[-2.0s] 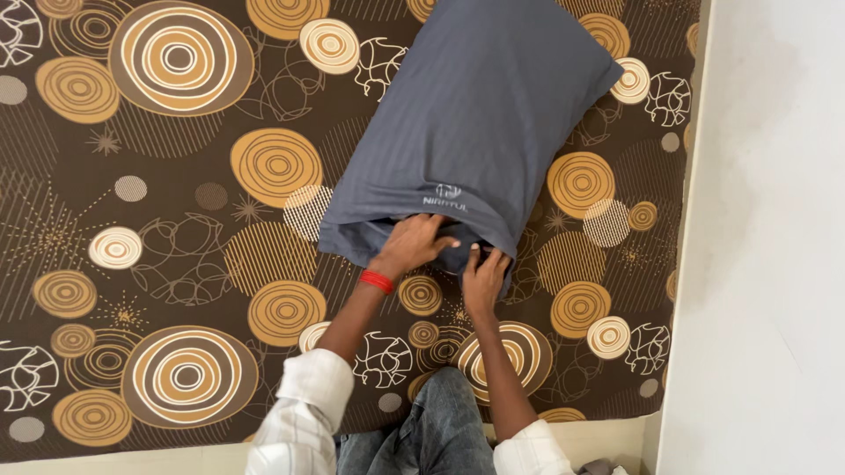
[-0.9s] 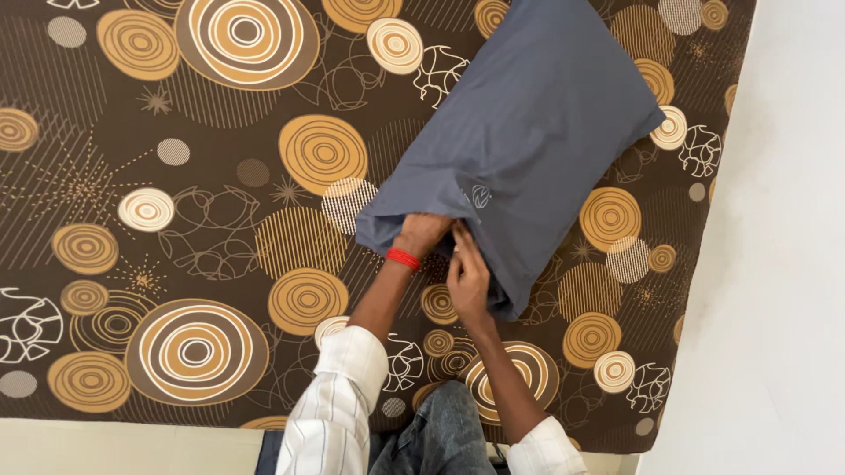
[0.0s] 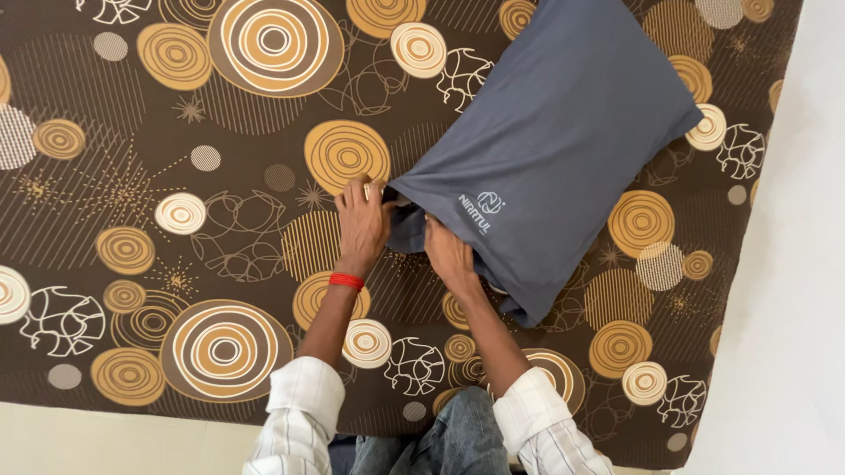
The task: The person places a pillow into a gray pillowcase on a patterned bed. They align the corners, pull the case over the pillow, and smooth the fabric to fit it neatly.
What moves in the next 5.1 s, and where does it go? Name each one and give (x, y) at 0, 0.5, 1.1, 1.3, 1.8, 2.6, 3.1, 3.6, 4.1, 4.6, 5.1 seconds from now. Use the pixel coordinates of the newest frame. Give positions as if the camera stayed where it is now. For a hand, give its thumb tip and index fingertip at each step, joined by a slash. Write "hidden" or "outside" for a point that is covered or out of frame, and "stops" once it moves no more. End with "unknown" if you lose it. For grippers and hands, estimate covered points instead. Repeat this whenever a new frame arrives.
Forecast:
pillow in blue-gray pillowcase: (552, 156) (547, 151) (543, 147) (540, 147) (539, 146) (537, 144) (542, 146) (546, 145) (543, 147) stops
left hand: (387, 204)/(380, 180) (380, 202)/(385, 186) (380, 204)/(385, 186) (377, 198)/(381, 186) (380, 207)/(386, 188) (374, 204)/(382, 187) (384, 206)/(387, 191) (380, 214)/(385, 202) (373, 215)/(381, 205) (381, 221)/(382, 180) (372, 216)/(378, 203)
right hand: (428, 220)/(430, 210) (434, 228)/(416, 210) (419, 213)/(400, 194) (416, 205)/(408, 196) (412, 220)/(403, 208) (419, 209)/(409, 196) (413, 198)/(409, 193) (476, 237)/(478, 228) (516, 294)/(508, 301) (524, 304)/(525, 317) (514, 307)/(529, 315)

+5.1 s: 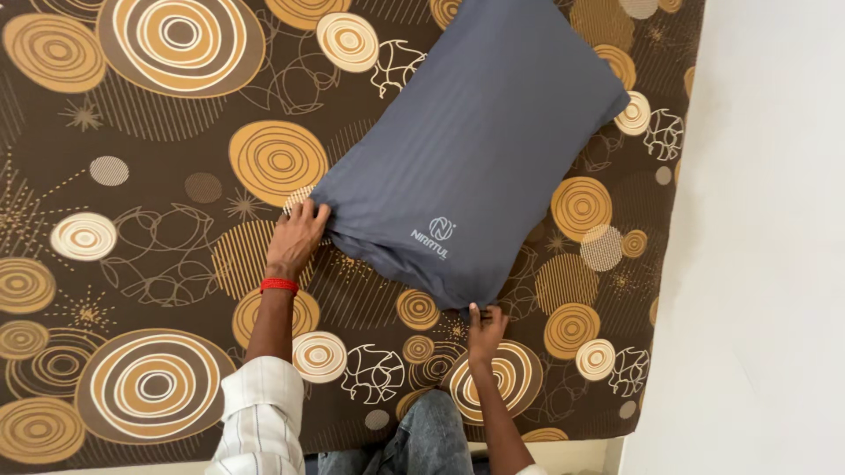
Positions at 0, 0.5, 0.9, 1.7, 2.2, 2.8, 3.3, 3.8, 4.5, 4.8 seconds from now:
pillow in blue-gray pillowcase: (478, 142) (479, 145) (476, 149) (482, 144) (480, 142) (472, 194) (462, 194) (460, 206) stops
left hand: (313, 223)/(319, 208) (315, 226)/(327, 216) (308, 229)/(319, 215) (384, 208)/(371, 170) (374, 192)/(351, 173) (440, 233)/(442, 194) (380, 233)/(361, 203) (364, 279)/(349, 257) (385, 144)/(361, 119) (379, 243)/(358, 235)
right hand: (469, 302)/(484, 307) (478, 313)/(485, 304) (476, 315)/(487, 308) (453, 262)/(472, 236) (502, 254)/(503, 259) (484, 235)/(505, 209) (489, 268)/(510, 248) (505, 285)/(540, 270) (452, 274)/(465, 245) (519, 266)/(526, 264)

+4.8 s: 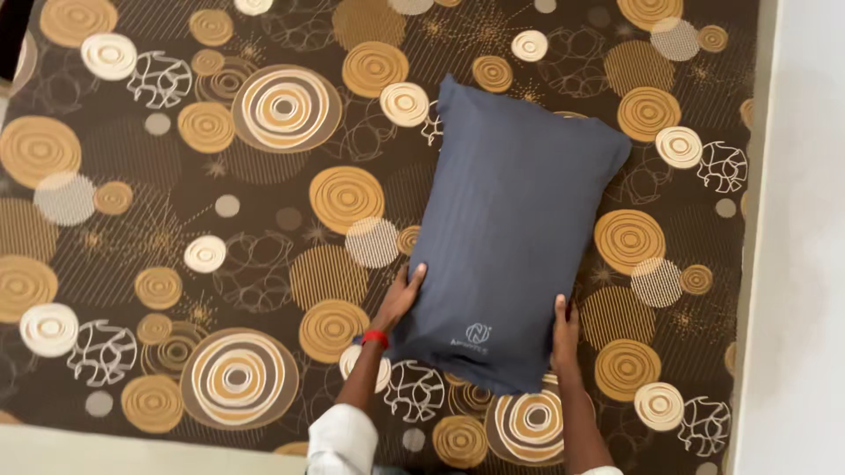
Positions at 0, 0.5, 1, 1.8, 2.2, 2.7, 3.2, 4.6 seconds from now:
pillow in blue-gray pillowcase: (502, 237) (483, 314) (327, 453) (155, 472) outside outside outside outside
left hand: (423, 264)/(407, 260) (385, 294)/(394, 290) outside/(205, 447) outside outside outside outside outside
right hand: (558, 293)/(570, 295) (584, 317)/(563, 317) (421, 378)/(425, 358) (237, 404)/(253, 385) (91, 345)/(119, 326) outside outside outside

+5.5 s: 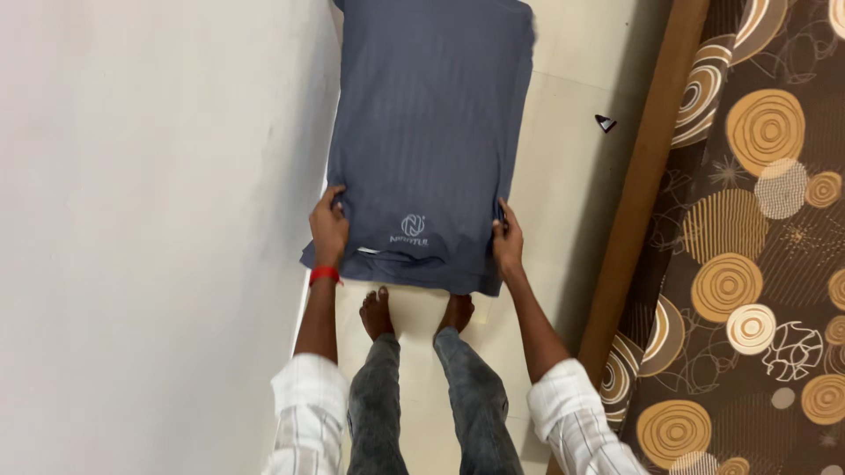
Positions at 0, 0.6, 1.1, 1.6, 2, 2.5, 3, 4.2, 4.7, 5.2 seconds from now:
pillow in blue-gray pillowcase: (425, 139) (419, 127) (420, 128) (424, 137) (424, 134) (422, 132) (424, 127) (429, 122) (426, 116) (452, 103)
left hand: (337, 208)/(341, 192) (367, 236)/(347, 184) (363, 217)/(344, 175) (323, 222)/(321, 196) (298, 233)/(299, 200) (305, 225)/(303, 197) (330, 217)/(343, 199) (357, 244)/(372, 229) (346, 238)/(364, 224) (366, 274)/(368, 265)
right hand: (493, 218)/(501, 199) (458, 244)/(489, 222) (457, 232)/(475, 221) (418, 239)/(425, 215) (447, 226)/(449, 234) (440, 240)/(440, 239) (404, 247)/(402, 238) (481, 227)/(472, 218) (487, 237)/(490, 246) (510, 281)/(511, 282)

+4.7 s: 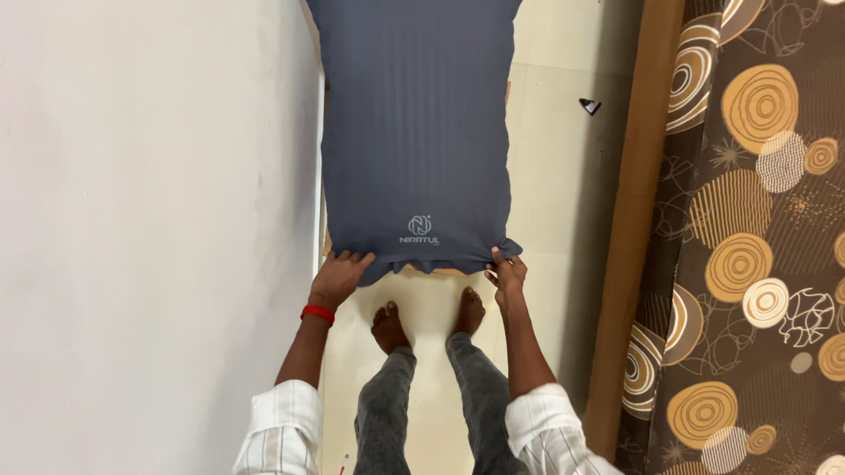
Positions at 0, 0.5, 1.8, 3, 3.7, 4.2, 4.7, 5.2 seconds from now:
pillow in blue-gray pillowcase: (416, 132) (441, 116) (441, 116) hidden hidden hidden hidden hidden
left hand: (353, 269)/(370, 252) (381, 306)/(381, 295) outside outside outside outside outside outside
right hand: (494, 246)/(498, 253) (527, 293)/(527, 292) outside outside outside outside outside outside

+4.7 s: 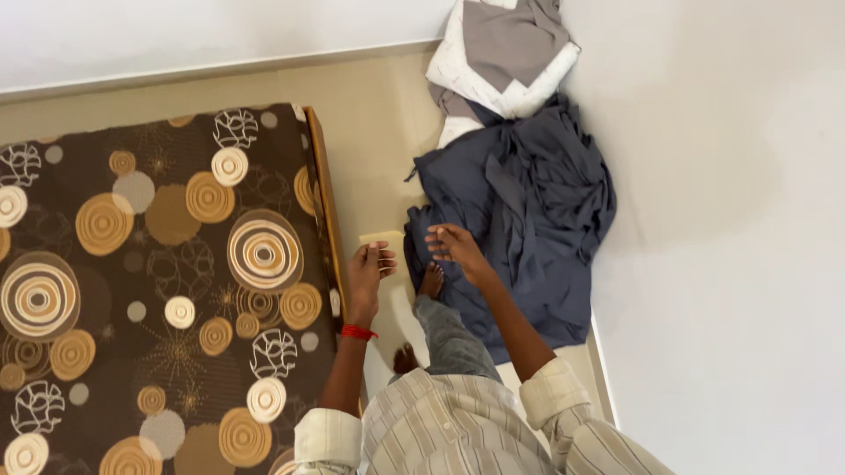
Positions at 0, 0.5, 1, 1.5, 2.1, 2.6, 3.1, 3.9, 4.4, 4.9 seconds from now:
white dotted pillow: (495, 73) (495, 73) (495, 73) (495, 73) (495, 73) (497, 81) (493, 78) (401, 82) (266, 97) (166, 164)
taupe pillowcase: (512, 42) (512, 42) (512, 42) (512, 42) (512, 42) (514, 55) (508, 53) (381, 10) outside (64, 87)
left hand: (373, 244)/(387, 246) (384, 148)/(398, 155) (378, 79)/(381, 77) (401, 37)/(408, 45) (443, 57)/(447, 66) (447, 65)/(451, 74) (450, 65)/(454, 74) (408, 25)/outside (208, 49)/(170, 17) (56, 143)/outside
right hand: (440, 230)/(430, 231) (441, 144)/(432, 150) (448, 87)/(443, 92) (495, 58)/(496, 61) (564, 51)/(574, 51) (544, 59)/(570, 52) (536, 58)/(553, 63) outside outside (121, 31)/outside

